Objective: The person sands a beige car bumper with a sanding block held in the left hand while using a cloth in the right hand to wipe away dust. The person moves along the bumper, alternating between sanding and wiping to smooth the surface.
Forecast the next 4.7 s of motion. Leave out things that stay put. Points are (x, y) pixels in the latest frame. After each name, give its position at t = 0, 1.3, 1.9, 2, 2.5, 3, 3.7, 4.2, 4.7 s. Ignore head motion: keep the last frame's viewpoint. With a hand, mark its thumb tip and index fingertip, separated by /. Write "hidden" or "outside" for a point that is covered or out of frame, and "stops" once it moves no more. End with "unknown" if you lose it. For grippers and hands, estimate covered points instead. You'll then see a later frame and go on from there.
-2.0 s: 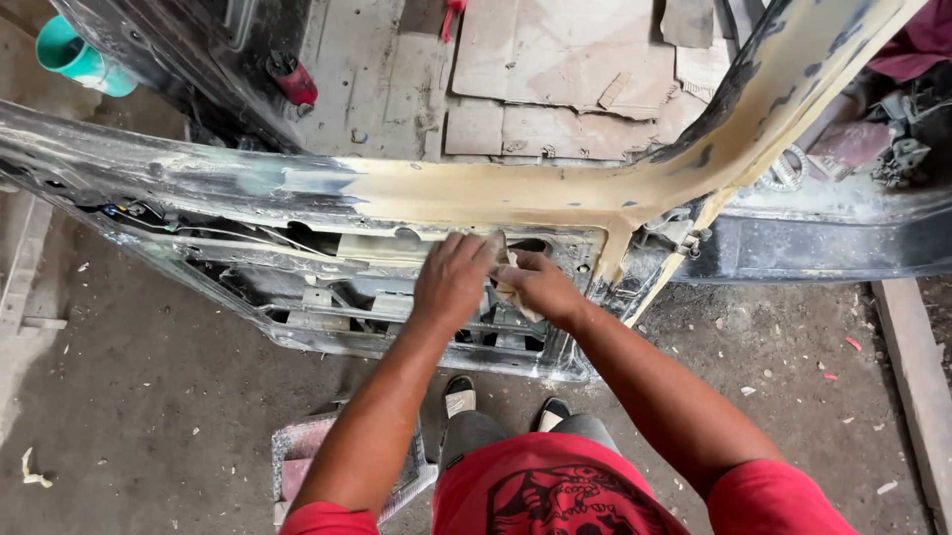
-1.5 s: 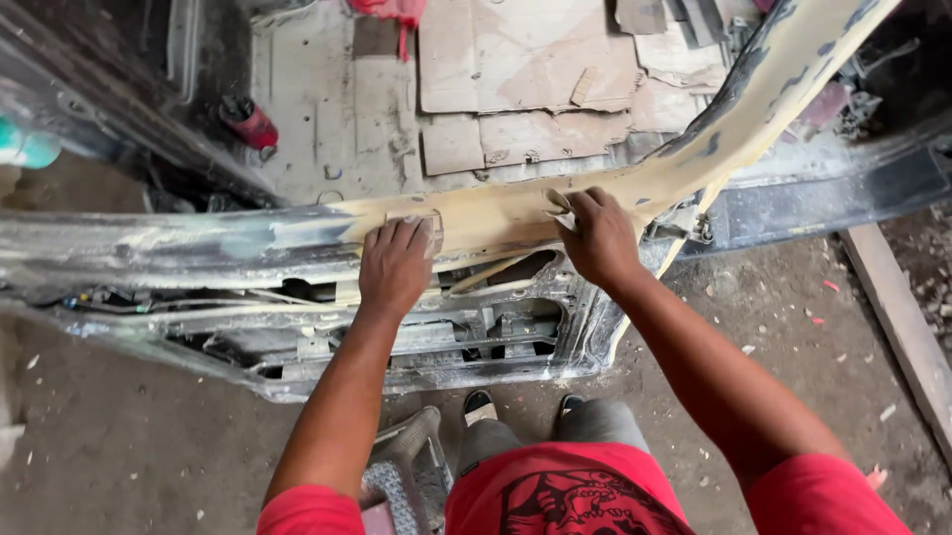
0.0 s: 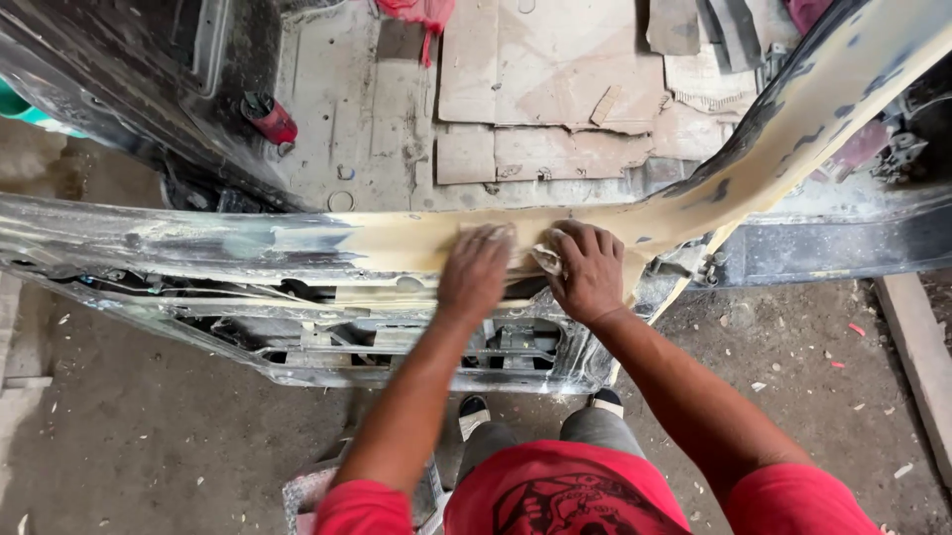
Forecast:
small folded sandpaper piece: (492, 241) (424, 235) (509, 236) (509, 235) (484, 236) (430, 233) (464, 232) (442, 235) (461, 241)
left hand: (499, 245)/(505, 233) (433, 248)/(436, 225) (518, 242)/(523, 230) (517, 247)/(523, 229) (494, 242)/(502, 228) (458, 238)/(460, 216) (480, 236)/(478, 221) (463, 238)/(453, 219) (492, 244)/(491, 230)

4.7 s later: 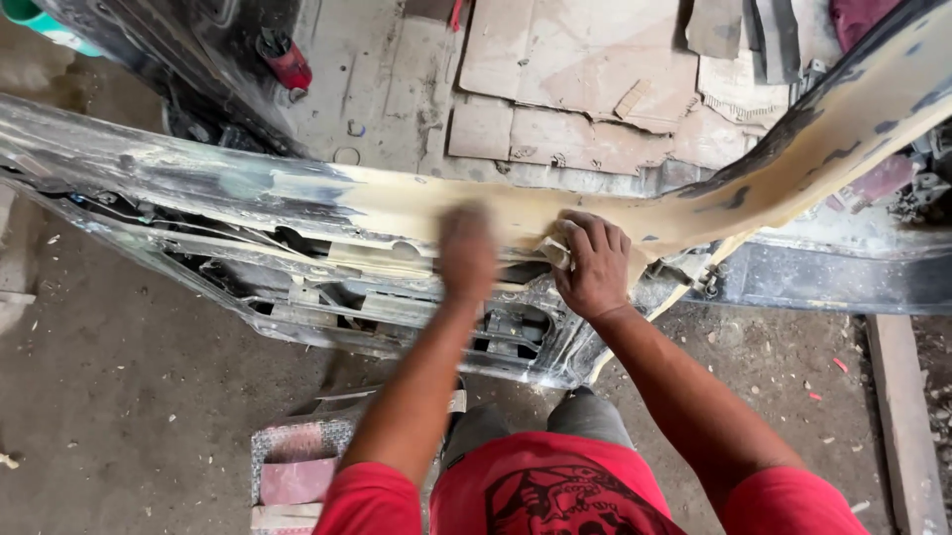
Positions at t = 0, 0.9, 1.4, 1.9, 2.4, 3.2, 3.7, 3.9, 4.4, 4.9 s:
small folded sandpaper piece: (467, 220) (509, 218) (522, 208) (521, 214) (536, 210) (433, 206) (411, 204) (558, 218) (347, 192) (236, 185)
crumpled beige cloth: (556, 245) (560, 243) (568, 237) (571, 243) (598, 235) (631, 212) (610, 205) (632, 212) (503, 207) (302, 230)
left hand: (499, 226)/(499, 213) (525, 227)/(524, 206) (533, 229)/(521, 202) (535, 234)/(538, 217) (566, 234)/(563, 213) (466, 226)/(461, 193) (446, 219)/(435, 189) (579, 246)/(577, 235) (348, 218)/(349, 194) (235, 206)/(231, 174)
right hand: (555, 248)/(562, 219) (559, 249)/(564, 214) (563, 250)/(565, 221) (558, 250)/(567, 220) (595, 241)/(592, 218) (646, 222)/(638, 203) (629, 226)/(618, 207) (635, 225)/(625, 206) (513, 210)/(502, 198) (313, 239)/(300, 223)

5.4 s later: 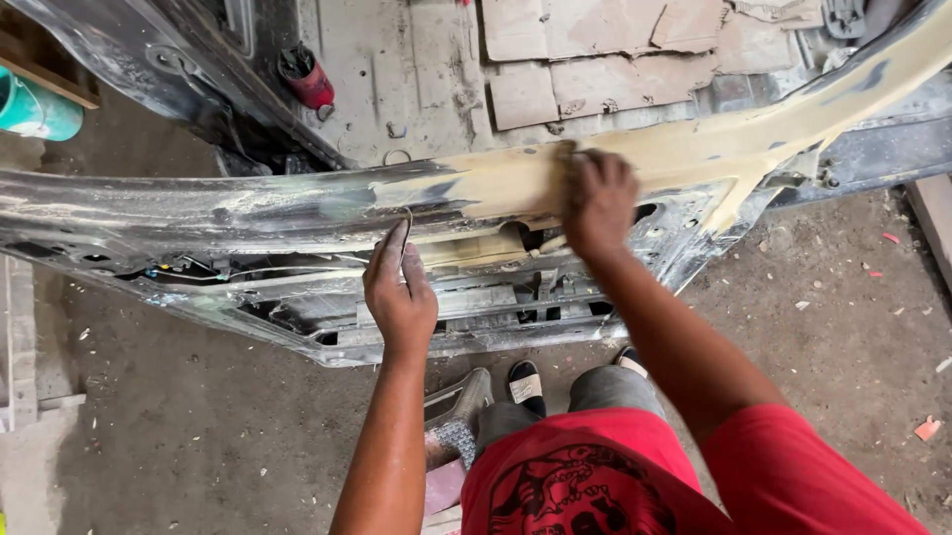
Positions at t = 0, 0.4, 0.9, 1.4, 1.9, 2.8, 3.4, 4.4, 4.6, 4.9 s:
small folded sandpaper piece: (406, 223) (357, 267) (409, 234) (434, 236) (436, 230) (443, 214) (600, 171) (655, 143) (634, 147) (597, 158)
crumpled beige cloth: (571, 166) (355, 209) (570, 202) (603, 170) (676, 148) (469, 218) (629, 200) (899, 14) (783, 89) (601, 175)
left hand: (409, 248)/(402, 224) (368, 286)/(360, 265) (412, 258)/(406, 230) (435, 257)/(432, 231) (434, 254)/(433, 226) (438, 233)/(436, 207) (614, 190)/(615, 162) (664, 150)/(656, 128) (643, 155)/(634, 135) (604, 168)/(602, 147)
right hand: (578, 174)/(574, 161) (391, 228)/(359, 205) (597, 196)/(587, 193) (620, 180)/(612, 166) (695, 131)/(677, 136) (494, 221)/(483, 215) (631, 218)/(640, 198) (905, 18)/outside (794, 103)/(797, 87) (603, 188)/(604, 159)

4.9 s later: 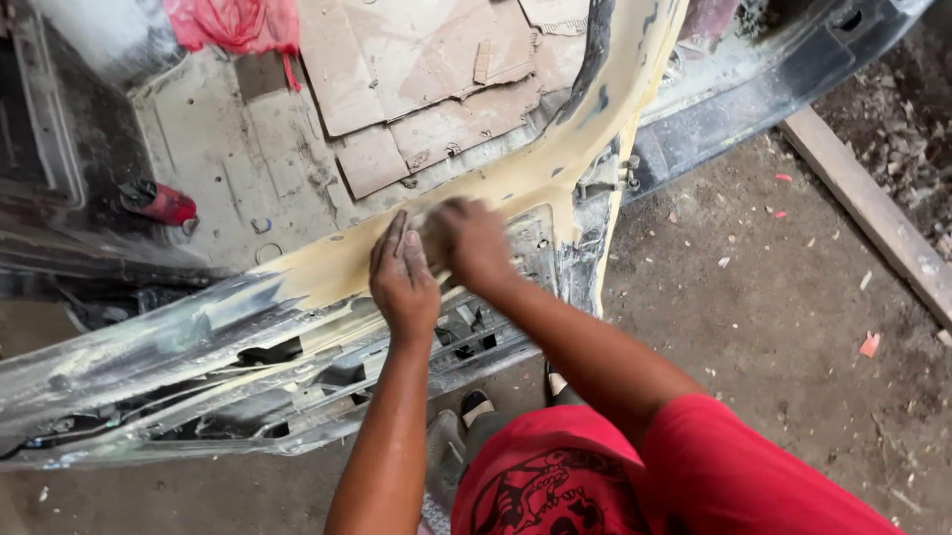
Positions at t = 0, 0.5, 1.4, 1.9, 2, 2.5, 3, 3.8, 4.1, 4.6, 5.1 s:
small folded sandpaper piece: (403, 229) (452, 216) (574, 164) (564, 167) (546, 180) (548, 173) (574, 149) (576, 145) (547, 174) (545, 174) (548, 161)
crumpled beige cloth: (436, 230) (563, 160) (638, 192) (653, 198) (653, 205) (631, 138) (629, 89) (641, 150) (633, 153) (632, 182) (624, 191)
left hand: (411, 237)/(408, 216) (460, 227)/(458, 202) (583, 179)/(588, 152) (578, 187)/(576, 155) (561, 201)/(561, 172) (564, 192)/(564, 195) (595, 169)/(592, 160) (593, 159)/(589, 139) (553, 176)/(557, 154) (551, 188)/(553, 163) (569, 170)/(564, 147)
right hand: (442, 242)/(433, 216) (579, 160)/(566, 164) (647, 207)/(647, 191) (659, 212)/(658, 196) (664, 208)/(662, 193) (649, 145)/(651, 118) (642, 109)/(648, 76) (657, 161)/(654, 138) (653, 172)/(649, 149) (646, 188)/(642, 169) (640, 204)/(635, 178)

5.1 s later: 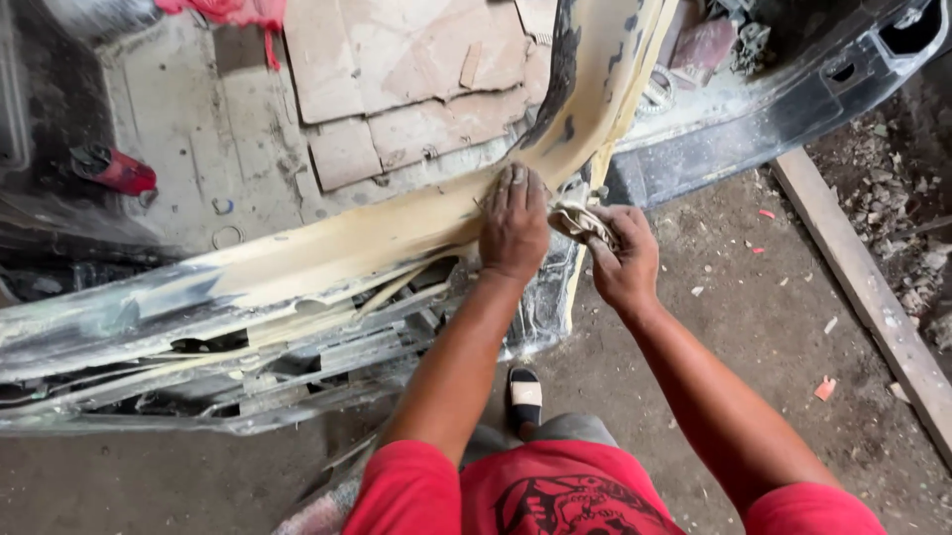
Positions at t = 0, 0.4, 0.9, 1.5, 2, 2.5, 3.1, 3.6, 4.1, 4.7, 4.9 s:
small folded sandpaper piece: (510, 181) (500, 194) (463, 218) (488, 207) (479, 216) (426, 241) (476, 206) (486, 200) (477, 229) (458, 213) (456, 225)
crumpled beige cloth: (580, 223) (556, 175) (548, 159) (549, 163) (553, 153) (547, 156) (543, 157) (544, 162) (531, 174) stops
left hand: (531, 193)/(527, 169) (521, 209)/(526, 190) (479, 233)/(488, 210) (499, 217)/(505, 194) (489, 228)/(493, 203) (446, 250)/(456, 226) (485, 222)/(493, 196) (501, 229)/(507, 221) (484, 233)/(489, 206) (479, 234)/(469, 204) (465, 247)/(460, 212)
right hand: (596, 239)/(593, 212) (572, 187)/(574, 161) (560, 169)/(553, 147) (560, 160)/(550, 144) (566, 162)/(554, 140) (565, 161)/(553, 138) (557, 166)/(543, 149) (554, 167)/(538, 145) (552, 183)/(536, 166) (555, 186)/(537, 169) (559, 188)/(541, 169)

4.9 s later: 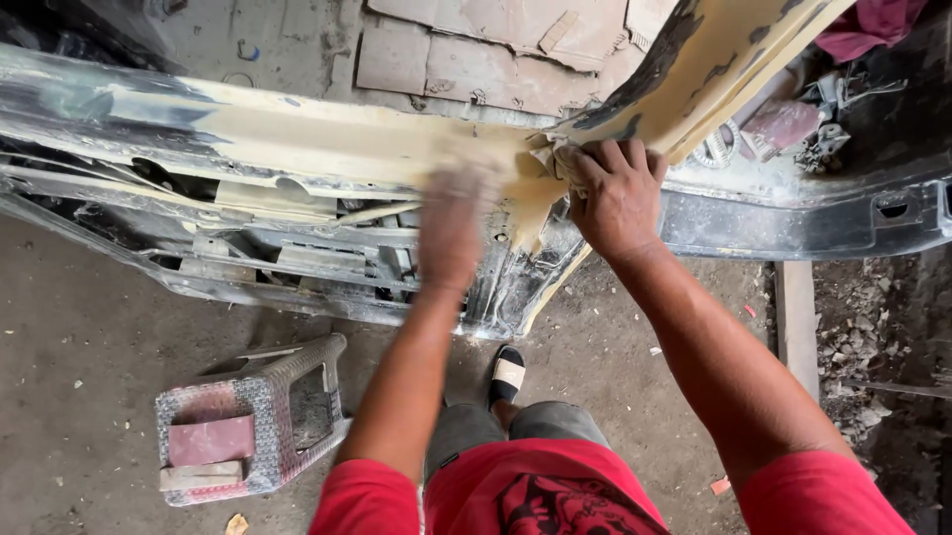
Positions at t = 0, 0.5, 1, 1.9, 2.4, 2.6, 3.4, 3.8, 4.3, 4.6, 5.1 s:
small folded sandpaper piece: (466, 174) (421, 160) (512, 171) (429, 156) (462, 158) (493, 157) (417, 153) (409, 153) (320, 125) (273, 133) (231, 112)
crumpled beige cloth: (561, 160) (556, 155) (557, 163) (554, 166) (549, 158) (559, 161) (553, 167) (549, 161) (565, 141) (484, 147) (404, 154)
left hand: (465, 199)/(476, 163) (436, 189)/(434, 157) (518, 204)/(527, 168) (462, 183)/(483, 175) (498, 194)/(490, 165) (479, 198)/(497, 175) (437, 189)/(443, 160) (423, 187)/(426, 161) (336, 158)/(333, 137) (281, 168)/(276, 142) (234, 147)/(236, 127)
right hand: (582, 183)/(573, 155) (580, 180)/(569, 154) (575, 181)/(567, 158) (580, 186)/(570, 157) (581, 183)/(569, 154) (582, 184)/(571, 155) (579, 182)/(567, 154) (580, 179)/(571, 159) (586, 153)/(574, 132) (486, 170)/(483, 142) (434, 183)/(427, 153)

